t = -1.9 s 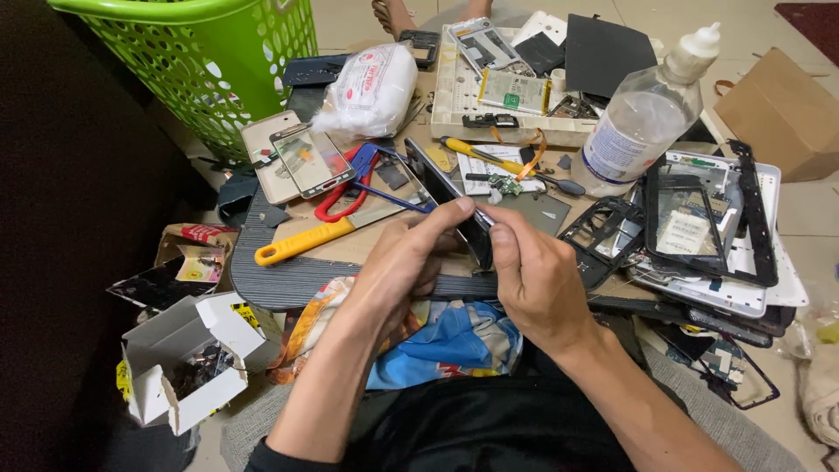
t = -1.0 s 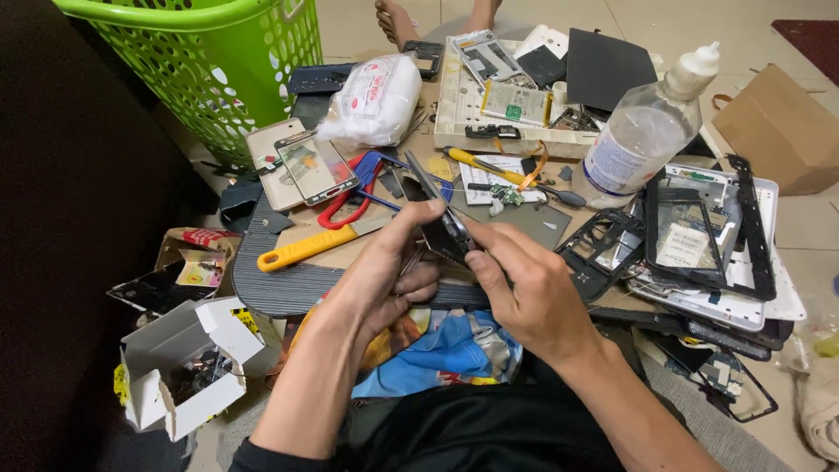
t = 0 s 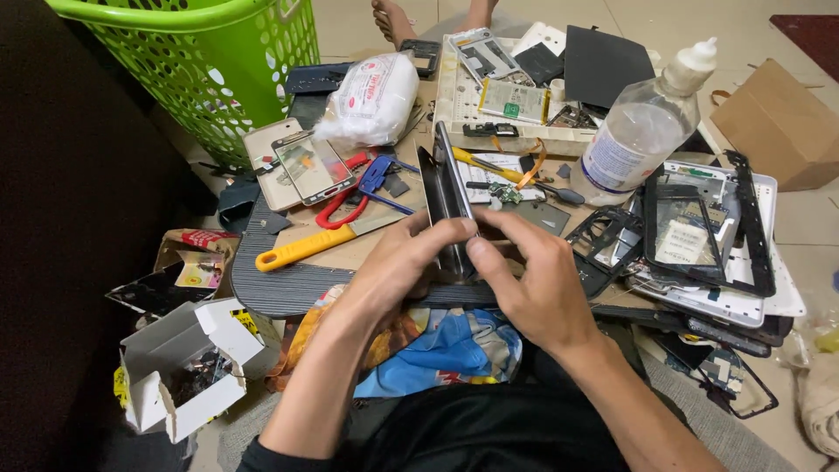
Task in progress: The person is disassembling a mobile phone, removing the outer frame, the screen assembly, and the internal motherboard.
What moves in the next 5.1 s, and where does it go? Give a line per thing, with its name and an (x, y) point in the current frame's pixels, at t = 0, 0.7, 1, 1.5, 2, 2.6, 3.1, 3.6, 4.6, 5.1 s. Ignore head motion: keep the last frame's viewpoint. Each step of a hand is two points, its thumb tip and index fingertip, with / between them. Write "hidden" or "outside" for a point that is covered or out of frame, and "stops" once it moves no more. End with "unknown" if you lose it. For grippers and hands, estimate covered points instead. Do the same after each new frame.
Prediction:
smartphone body with screen and motherboard: (448, 203) (450, 194) (455, 196) (490, 197) (481, 209) (508, 222) (534, 197) (536, 194) (532, 192) (525, 188)
grey phone back cover: (458, 190) (501, 168) (483, 191) (499, 188) (504, 198) (510, 212) (530, 187) (520, 187) (544, 192) (510, 188)
yellow-handled knife: (323, 240) (323, 240) (323, 240) (323, 240) (323, 240) (323, 240) (323, 240) (320, 253) (294, 264) (379, 253)
blue plastic phone frame: (399, 186) (399, 186) (399, 186) (399, 186) (399, 186) (399, 186) (399, 186) (399, 186) (407, 215) (412, 219)
left hand: (467, 228)/(451, 228) (459, 215)/(455, 246) (447, 184)/(474, 225) (475, 231)/(478, 209) (403, 187)/(382, 169) (473, 254)/(470, 224) (459, 265)/(468, 223) (369, 236)/(356, 214) (357, 236)/(350, 246) (446, 204)/(444, 214)
right hand: (472, 243)/(470, 214) (511, 213)/(509, 176) (496, 222)/(487, 191) (542, 199)/(496, 204) (554, 192)/(476, 202) (513, 187)/(492, 188) (547, 179)/(507, 175) (514, 190)/(501, 194) (547, 155)/(522, 185) (501, 173)/(529, 164)

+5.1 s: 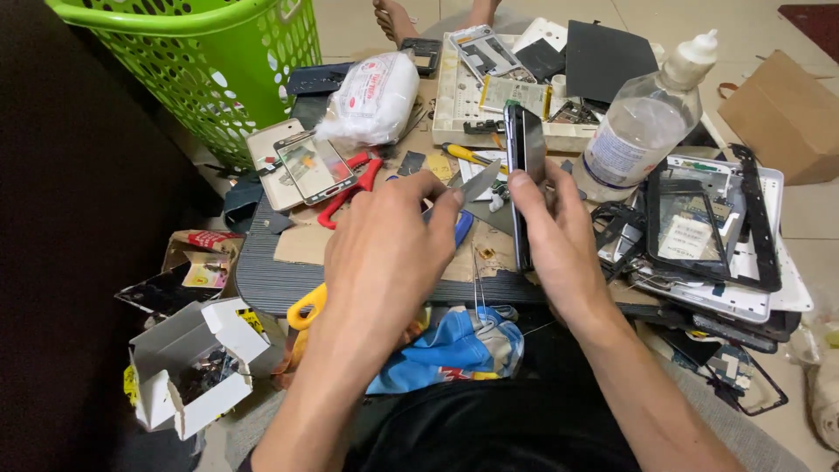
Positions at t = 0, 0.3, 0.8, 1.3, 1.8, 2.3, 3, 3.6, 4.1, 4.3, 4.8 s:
smartphone body with screen and motherboard: (527, 184) (524, 181) (515, 172) (517, 176) (503, 187) (499, 196) (493, 233) (488, 235) (488, 239) (477, 227) (481, 216)
yellow-handled knife: (380, 249) (372, 249) (366, 258) (351, 245) (371, 248) (368, 244) (286, 264) (296, 256) (304, 258) (305, 291) (348, 300)
left hand: (447, 200)/(446, 211) (446, 203)/(445, 208) (451, 204)/(435, 212) (447, 211)/(447, 207) (423, 195)/(420, 177) (418, 209)/(420, 184) (397, 242)/(396, 245) (406, 239)/(414, 233) (410, 246)/(421, 237) (403, 242)/(410, 241) (443, 246)/(453, 263)
right hand: (502, 169)/(531, 159) (486, 185)/(546, 153) (477, 205)/(554, 144) (494, 210)/(541, 150) (477, 226)/(534, 163) (480, 238)/(527, 169) (492, 273)/(491, 188) (487, 281)/(498, 192) (483, 280)/(494, 204) (465, 267)/(496, 196) (473, 253)/(509, 188)

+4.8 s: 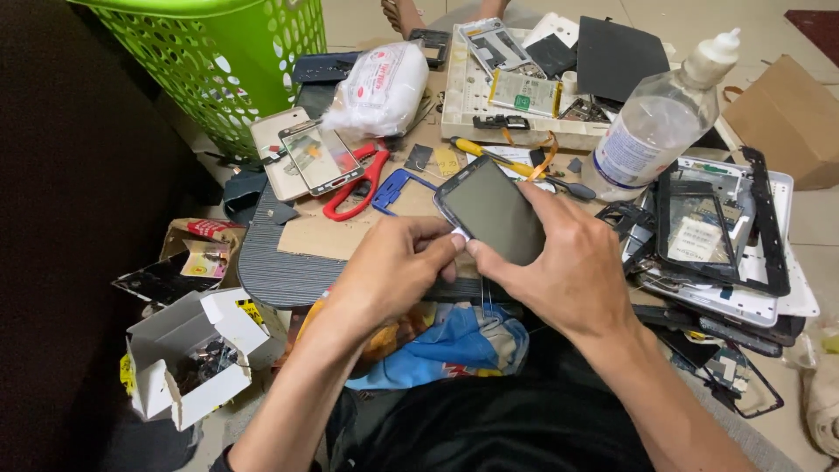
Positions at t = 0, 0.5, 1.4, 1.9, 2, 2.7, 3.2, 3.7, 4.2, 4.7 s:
smartphone body with screen and motherboard: (493, 212) (489, 211) (527, 161) (517, 174) (513, 173) (535, 179) (542, 178) (530, 215) (518, 230) (510, 238)
grey phone back cover: hidden hidden hidden hidden hidden (510, 182) (518, 178) (528, 186) (516, 182) (450, 174)
yellow-handled knife: (367, 295) hidden hidden hidden hidden (366, 304) (377, 313) (366, 313) (354, 288) (360, 277)
left hand: (454, 241)/(463, 259) (449, 247)/(455, 273) (486, 253)/(496, 258) (479, 268)/(488, 271) (480, 273)/(486, 275) (459, 246)/(459, 246) (469, 238)/(457, 249) (451, 244)/(454, 223) (446, 229)/(458, 205) (425, 226)/(413, 206)
right hand: (484, 250)/(522, 185) (477, 246)/(519, 184) (483, 190)/(553, 147) (479, 200)/(548, 157) (474, 202)/(544, 152) (531, 159)/(514, 174) (533, 173)/(514, 193) (565, 158)/(517, 172) (530, 184)/(485, 200) (509, 195)/(477, 218)

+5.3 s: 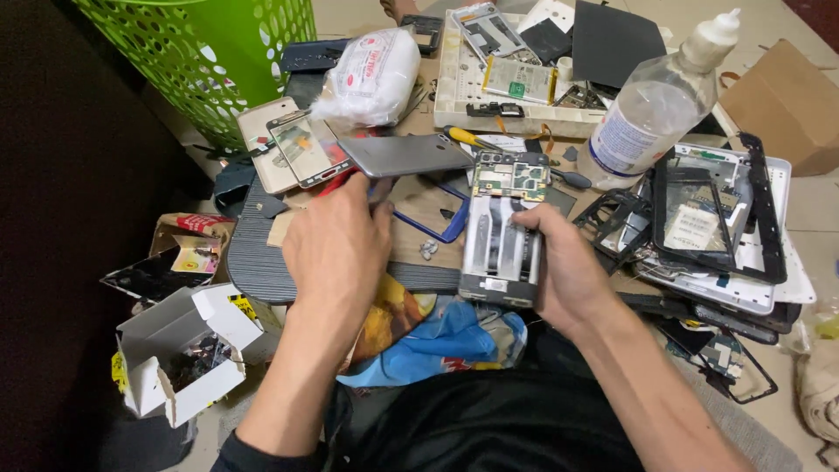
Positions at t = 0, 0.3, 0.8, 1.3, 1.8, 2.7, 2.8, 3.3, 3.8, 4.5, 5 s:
smartphone body with screen and motherboard: (505, 228) (491, 219) (485, 221) (485, 220) (484, 223) (489, 222) (490, 223) (491, 226) (508, 197) (472, 241) (466, 240)
yellow-handled knife: (343, 236) hidden hidden hidden hidden (323, 290) stops
left hand: (382, 213)/(370, 201) (375, 204)/(360, 198) (366, 205)/(354, 193) (399, 228)/(398, 186) (384, 212)/(401, 180) (449, 218)/(461, 201) (455, 224)/(465, 206) (455, 227)/(464, 212) (426, 274)/(426, 243) (455, 226)/(458, 217) (462, 226)/(463, 223)
right hand: (513, 203)/(488, 209) (505, 212)/(492, 191) (518, 197)/(507, 189) (517, 207)/(501, 182) (515, 211)/(497, 187) (500, 235)/(489, 191) (498, 220)/(490, 187) (484, 237)/(483, 183) (510, 197)/(534, 150) (495, 207)/(483, 180) (489, 208)/(479, 190)

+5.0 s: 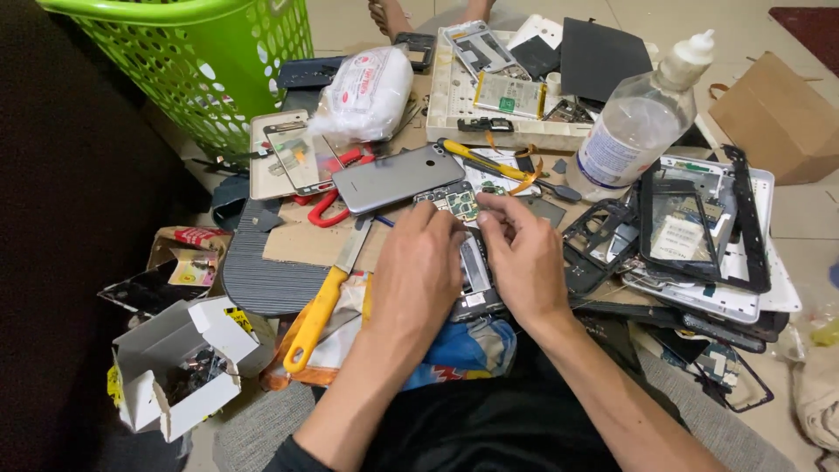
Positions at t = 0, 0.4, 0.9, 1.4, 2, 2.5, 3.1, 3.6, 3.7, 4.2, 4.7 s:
smartphone body with screen and motherboard: (463, 250) (461, 253) (461, 255) (467, 236) (493, 230) (495, 225) stops
left hand: (458, 236)/(459, 234) (434, 205)/(434, 206) (426, 199)/(423, 198) (390, 206)/(392, 199) (419, 233)/(419, 225) (385, 225)/(389, 217) (420, 220)/(422, 209) (442, 233)/(443, 232) (437, 215)/(436, 214) (442, 229)/(438, 229) (436, 215)/(435, 218)
right hand: (484, 219)/(475, 201) (483, 219)/(470, 202) (482, 221)/(467, 202) (439, 253)/(467, 197) (458, 248)/(454, 205) (449, 237)/(459, 202) (440, 242)/(460, 201) (438, 247)/(462, 199) stops

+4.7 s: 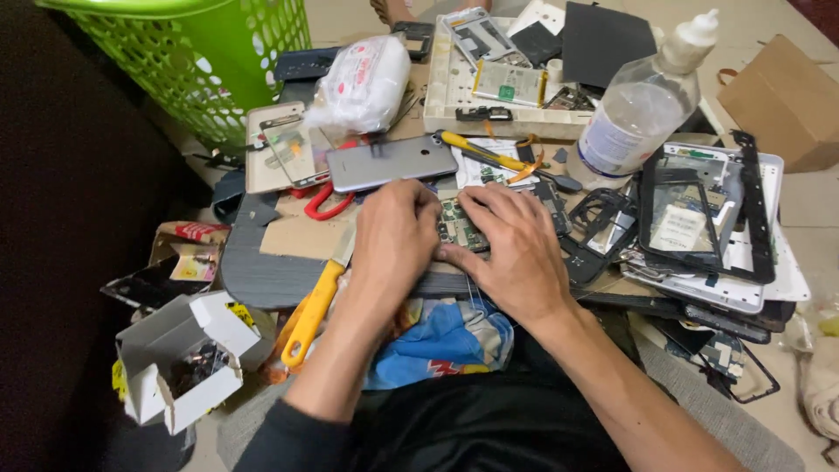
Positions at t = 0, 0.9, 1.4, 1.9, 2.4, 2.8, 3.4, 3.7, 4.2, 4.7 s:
left hand: (432, 210)/(431, 212) (438, 230)/(438, 229) (433, 211)/(436, 209) (442, 226)/(444, 225) (426, 200)/(425, 202) (434, 208)/(436, 209) (437, 205)/(437, 205) (442, 201)/(440, 204) (443, 204)/(443, 206) (405, 198)/(413, 184)
right hand: (436, 247)/(460, 197) (436, 247)/(462, 196) (433, 250)/(460, 199) (440, 246)/(463, 199) (435, 252)/(457, 200) (439, 253)/(458, 198) (465, 244)/(480, 193) (459, 242)/(478, 189) (453, 240)/(474, 187) (483, 209)/(477, 197)

